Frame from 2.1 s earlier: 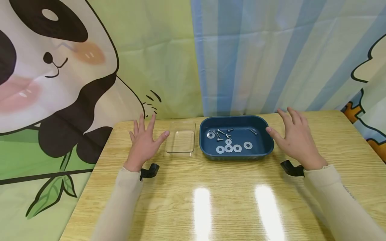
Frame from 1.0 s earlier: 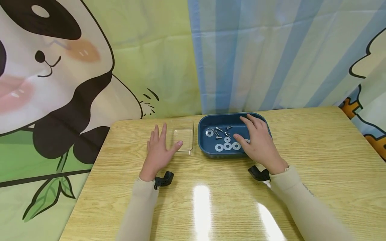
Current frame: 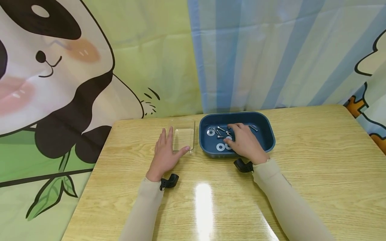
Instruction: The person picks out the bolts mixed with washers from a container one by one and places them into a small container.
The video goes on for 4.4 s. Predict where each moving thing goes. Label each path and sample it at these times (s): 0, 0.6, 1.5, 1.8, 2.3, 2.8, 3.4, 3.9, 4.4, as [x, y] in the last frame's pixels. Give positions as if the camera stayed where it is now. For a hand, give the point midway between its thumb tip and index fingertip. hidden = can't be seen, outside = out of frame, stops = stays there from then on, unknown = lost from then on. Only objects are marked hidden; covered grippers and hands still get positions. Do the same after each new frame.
silver bolt: [227, 132] [227, 132] [229, 133] [229, 134] [229, 133] [228, 130] [221, 130] [214, 131] [205, 132]
right hand: [225, 133] [226, 134] [228, 135] [228, 134] [229, 132] [227, 130] [219, 131] [211, 131] [202, 132]

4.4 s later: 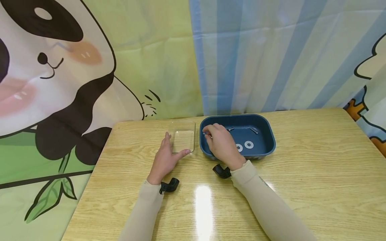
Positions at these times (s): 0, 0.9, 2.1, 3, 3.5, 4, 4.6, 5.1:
silver bolt: [206, 134] [193, 137] [189, 141] [177, 147] stops
right hand: [202, 134] [189, 138] [186, 142] [188, 140] [196, 138] [202, 138] [207, 136] [210, 136]

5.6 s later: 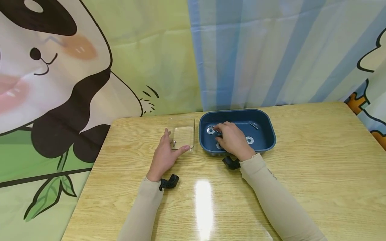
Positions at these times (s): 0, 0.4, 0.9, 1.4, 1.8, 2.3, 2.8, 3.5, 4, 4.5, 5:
silver bolt: [220, 135] [220, 135] [220, 135] [220, 135] [221, 135] [221, 135] [221, 133] [219, 129] [216, 127] [213, 128] [208, 129]
right hand: [213, 134] [215, 135] [217, 135] [219, 135] [220, 136] [220, 136] [219, 133] [216, 129] [213, 128] [210, 128] [203, 131]

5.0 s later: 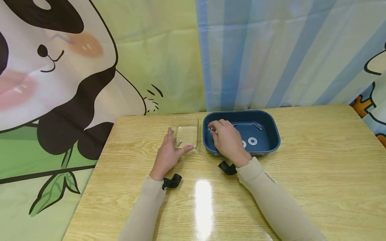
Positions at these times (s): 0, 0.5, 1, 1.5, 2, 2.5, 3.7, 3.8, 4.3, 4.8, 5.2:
silver bolt: [212, 129] [206, 132] [200, 132] [194, 136] [193, 138] [193, 139] [184, 145] [184, 145] [184, 145] hidden hidden
right hand: [207, 130] [202, 133] [196, 133] [191, 137] [190, 139] [190, 140] [190, 138] [191, 138] [197, 135] [204, 135] [212, 134]

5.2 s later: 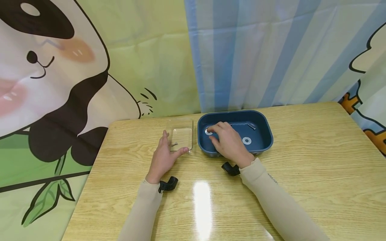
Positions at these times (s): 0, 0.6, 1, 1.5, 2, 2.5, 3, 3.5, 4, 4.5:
right hand: [207, 135] [216, 133] [219, 133] [224, 133] [225, 133] [225, 133] [227, 134] stops

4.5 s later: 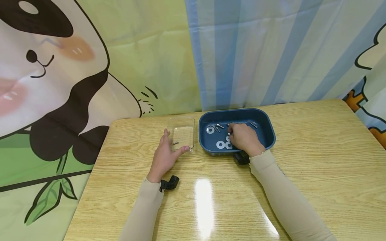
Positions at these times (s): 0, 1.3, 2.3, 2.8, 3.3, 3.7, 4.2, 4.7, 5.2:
short silver bolt: [230, 133] [229, 128] [221, 128] [216, 129] [209, 131] [204, 132] [199, 133] [192, 136] [190, 138]
right hand: [230, 133] [226, 128] [218, 128] [213, 131] [206, 133] [201, 133] [195, 134] [190, 137] [188, 140]

